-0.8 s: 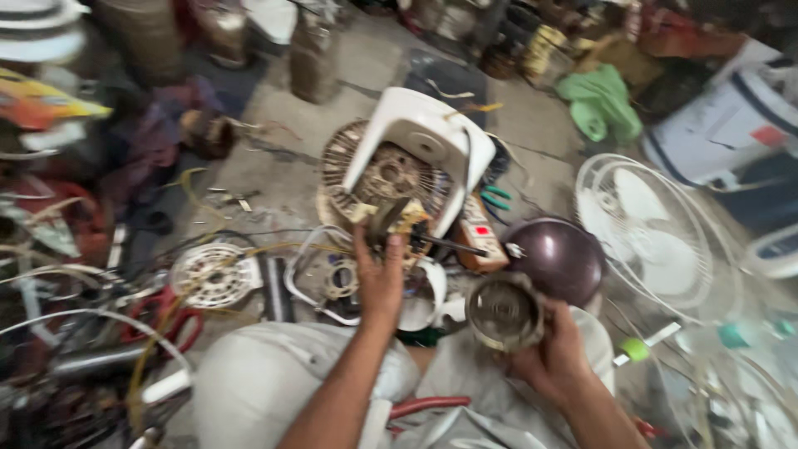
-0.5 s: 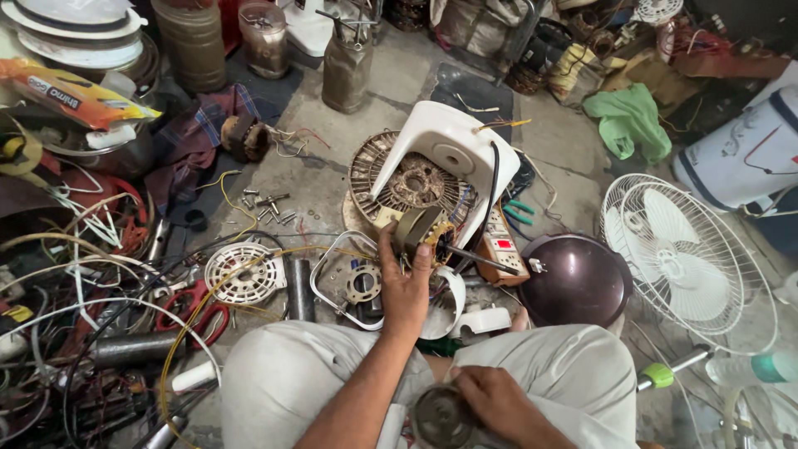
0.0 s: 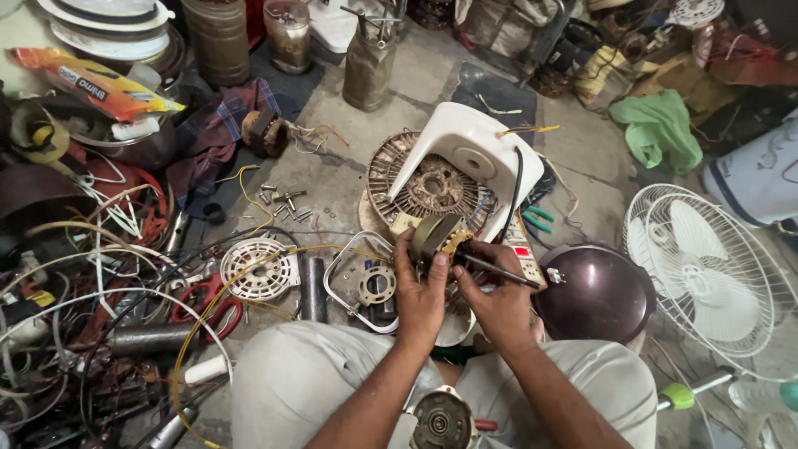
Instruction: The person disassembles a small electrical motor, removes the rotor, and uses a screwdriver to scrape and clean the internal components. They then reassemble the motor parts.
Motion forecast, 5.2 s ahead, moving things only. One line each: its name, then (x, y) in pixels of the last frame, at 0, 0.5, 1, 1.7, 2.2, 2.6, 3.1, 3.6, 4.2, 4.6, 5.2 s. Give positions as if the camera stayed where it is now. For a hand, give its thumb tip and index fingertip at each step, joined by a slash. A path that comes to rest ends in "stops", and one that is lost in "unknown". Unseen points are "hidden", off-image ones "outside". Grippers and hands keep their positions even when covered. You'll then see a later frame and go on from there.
fan motor with windings and shaft: (439, 239) (440, 242) (427, 241) (428, 244) (431, 229) (434, 245) (422, 234) (416, 234) (417, 236) (422, 231) (410, 217)
left hand: (442, 256)/(412, 228) (440, 255)/(414, 229) (430, 253)/(400, 230) (424, 256)/(399, 235) (433, 248)/(402, 229) (437, 255)/(410, 235) (416, 242)/(386, 223) (426, 248)/(394, 227) (424, 246)/(394, 225) (427, 244)/(393, 223) (437, 231)/(400, 208)
right hand: (457, 273)/(473, 245) (461, 269)/(472, 245) (449, 267)/(458, 241) (450, 267)/(455, 243) (452, 250)/(458, 238) (440, 241)/(447, 231) (456, 244)/(464, 233) (441, 251)/(445, 242) (437, 254)/(445, 235) (442, 256)/(450, 233) (473, 232)/(469, 224)

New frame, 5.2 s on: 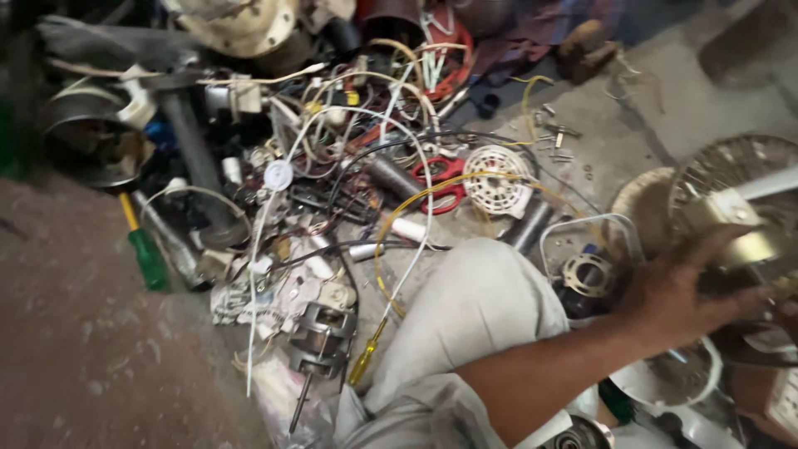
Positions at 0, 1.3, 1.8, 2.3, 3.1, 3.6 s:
fan motor with windings and shaft: (738, 253) (731, 279) (737, 258) (714, 239) (716, 280) (720, 253)
left hand: (768, 296)/(730, 234) (740, 304)/(731, 243) (727, 256)/(695, 213) (720, 234)/(692, 201) (723, 289)/(726, 248) (732, 264)/(726, 206)
right hand: (783, 325)/(777, 310) (746, 323)/(734, 318) outside outside outside outside

